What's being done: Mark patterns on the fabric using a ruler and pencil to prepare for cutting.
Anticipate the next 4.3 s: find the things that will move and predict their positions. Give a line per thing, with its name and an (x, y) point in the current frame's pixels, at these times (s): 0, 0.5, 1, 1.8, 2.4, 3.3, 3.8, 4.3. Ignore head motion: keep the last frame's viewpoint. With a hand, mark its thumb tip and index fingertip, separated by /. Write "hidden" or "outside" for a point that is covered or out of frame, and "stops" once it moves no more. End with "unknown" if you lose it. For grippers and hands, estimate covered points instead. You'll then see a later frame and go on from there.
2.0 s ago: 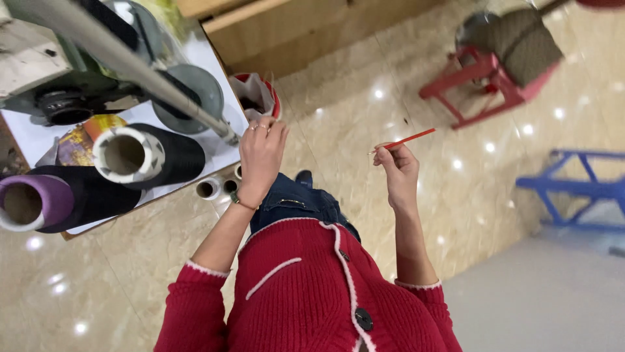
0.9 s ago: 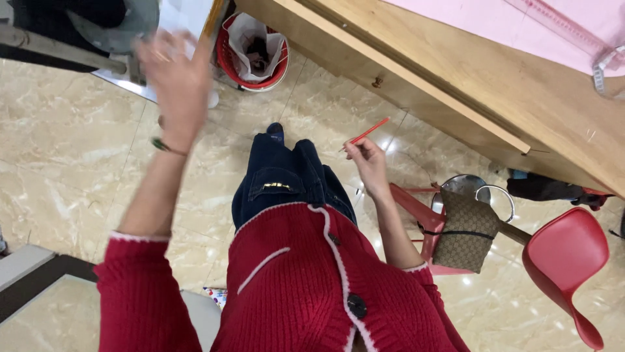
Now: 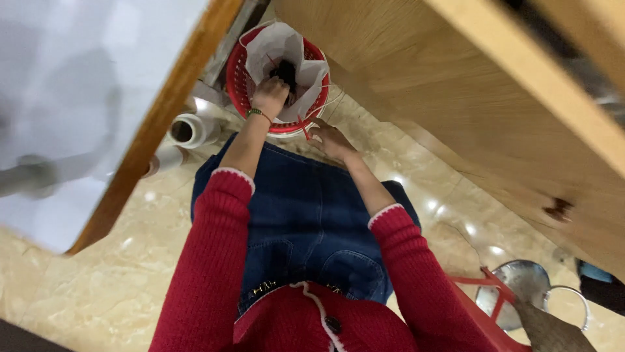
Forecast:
red pen: (306, 132) (297, 143) (335, 189) (292, 135) (294, 131) (318, 148) (291, 130) (318, 145)
white bag: (285, 68) (285, 68) (300, 145) (280, 159) stops
pink fabric scraps: hidden hidden hidden (294, 140) (307, 150) (297, 133) (305, 145) (291, 131)
black fabric scrap: (285, 72) (285, 72) (293, 131) (288, 162) (303, 155) (291, 139) (301, 151) (281, 137)
left hand: (280, 92)/(281, 96) (284, 86)/(276, 74) (300, 123)/(298, 117) (297, 150)/(295, 140) (306, 151)/(306, 142) (286, 128)/(290, 128) (307, 143)/(307, 151) (281, 126)/(286, 130)
right hand: (307, 142)/(312, 140) (300, 152)/(301, 151) (346, 191)/(350, 190) (305, 152)/(304, 150) (307, 150)/(305, 148) (326, 163)/(327, 166) (311, 155)/(312, 154) (324, 161)/(326, 164)

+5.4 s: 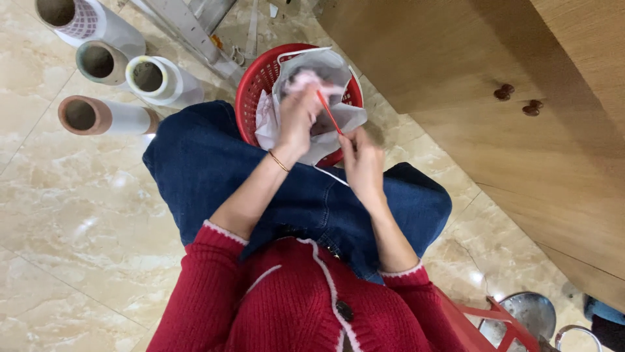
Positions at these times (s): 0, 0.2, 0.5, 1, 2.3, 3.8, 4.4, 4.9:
red pen: (330, 114) (337, 98) (322, 85) (353, 93) (380, 92) hidden hidden hidden
red plastic basket: (298, 105) (298, 105) (298, 105) (298, 105) (292, 74) (409, 43) stops
white bag: (311, 106) (311, 106) (311, 106) (311, 106) (301, 63) hidden hidden hidden
pink fabric scraps: (308, 84) (314, 95) (330, 104) (327, 103) (291, 65) hidden hidden hidden
left hand: (311, 75)/(319, 88) (315, 91)/(320, 97) (337, 100)/(341, 119) (334, 112)/(326, 125) (246, 78)/(233, 88) unknown
right hand: (341, 138)/(344, 143) (344, 127)/(340, 138) (334, 119)/(336, 122) (335, 100)/(341, 95) (413, 87)/(403, 80) unknown

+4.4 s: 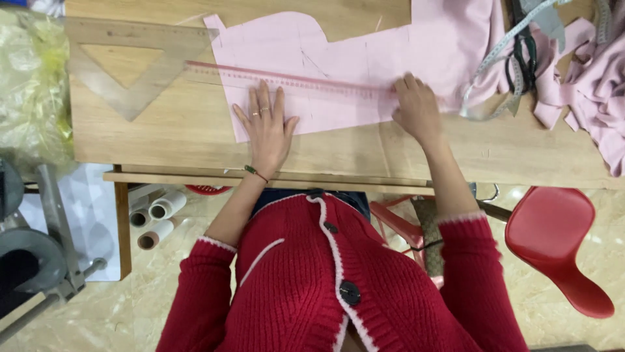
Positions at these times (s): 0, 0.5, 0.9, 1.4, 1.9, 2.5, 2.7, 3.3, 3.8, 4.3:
red pen: hidden hidden hidden hidden hidden hidden (410, 112) (327, 47) stops
long clear ruler with red markings: (327, 86) (381, 146) (382, 139) (381, 134) (384, 133) (377, 131) (375, 134) (354, 121) stops
left hand: (297, 120)/(281, 92) (336, 122)/(334, 94) (333, 114)/(332, 87) (332, 110)/(331, 85) (335, 108)/(332, 84) (335, 109)/(333, 84) (341, 102)/(325, 81) (341, 114)/(322, 81) stops
right hand: (400, 114)/(396, 96) (425, 212)/(433, 193) (423, 207)/(432, 189) (421, 205)/(432, 186) (422, 203)/(432, 186) (443, 171)/(443, 167) (420, 102)/(405, 103) (335, 44)/(325, 47) stops

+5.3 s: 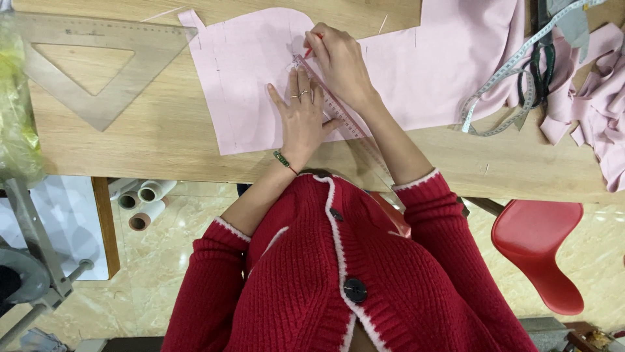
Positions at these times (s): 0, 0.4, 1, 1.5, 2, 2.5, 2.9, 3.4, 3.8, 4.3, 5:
red pen: (311, 47) (367, 121) (334, 85) (381, 138) (319, 60) (318, 65) (317, 62) (304, 56) (309, 55) (355, 74) (343, 94)
long clear ruler with red markings: (352, 136) (355, 139) (354, 138) (359, 144) (353, 138) (354, 140) (353, 139) (351, 139) (351, 139) (352, 140) (358, 159)
left hand: (344, 121)/(314, 83) (343, 124)/(315, 81) (342, 126)/(315, 81) (344, 124)/(314, 82) (340, 124)/(313, 88) (338, 124)/(314, 90) (342, 124)/(315, 88) (340, 124)/(315, 81) (338, 125)/(314, 82) (337, 130)/(310, 85) (317, 138)/(298, 102)
right hand: (314, 38)/(312, 52) (367, 120)/(366, 125) (335, 75)/(336, 83) (389, 132)/(386, 136) (328, 59)/(318, 56) (321, 58)/(316, 62) (319, 52)/(317, 59) (311, 54)/(307, 57) (312, 56)/(310, 58) (358, 72)/(354, 69) (342, 86)/(343, 91)

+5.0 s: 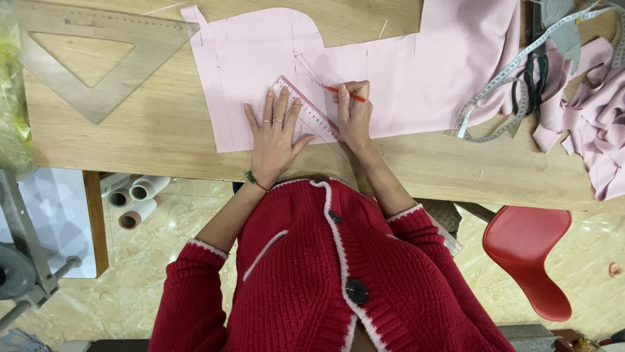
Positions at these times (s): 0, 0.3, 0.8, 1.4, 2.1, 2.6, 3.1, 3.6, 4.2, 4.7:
red pen: (345, 94) (344, 96) (375, 124) (365, 124) hidden hidden (456, 130) (321, 127) (312, 71) (309, 68)
long clear ruler with red markings: (357, 159) (358, 159) (366, 161) (374, 160) (376, 164) (401, 126) (442, 108) (435, 85) stops
left hand: (316, 137)/(299, 100) (316, 136)/(299, 100) (316, 133)/(300, 99) (317, 132)/(301, 98) (318, 130)/(303, 97) (313, 127)/(293, 95) (308, 128)/(292, 101) (278, 89)/(283, 68) (295, 68)/(306, 21) (293, 63)/(306, 21)
right hand: (344, 86)/(345, 91) (343, 87)/(343, 92) (377, 117)/(372, 119) (364, 116)/(364, 122) (406, 183)/(414, 173) (431, 174)/(448, 165) (437, 127)/(462, 115) (334, 123)/(315, 116) (313, 59)/(308, 68) (310, 57)/(305, 66)

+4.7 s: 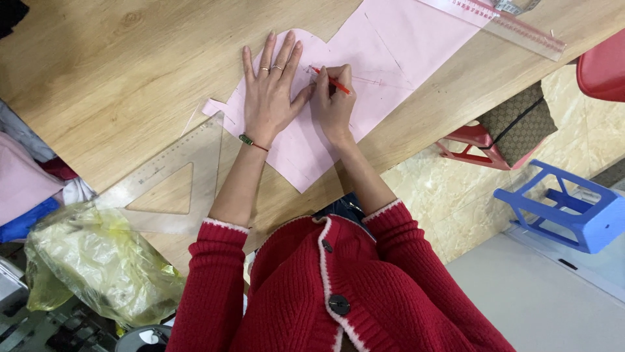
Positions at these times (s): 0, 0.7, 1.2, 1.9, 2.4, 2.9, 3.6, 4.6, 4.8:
red pen: (330, 80) (330, 81) (338, 84) (331, 80) (359, 93) (360, 93) (365, 93) (375, 94) (357, 93)
right hand: (325, 70)/(326, 81) (327, 70)/(328, 83) (335, 74)/(336, 85) (327, 70)/(327, 81) (352, 83)/(351, 93) (354, 82)/(353, 92) (358, 79)/(356, 89) (367, 82)/(364, 90) (355, 82)/(353, 93)

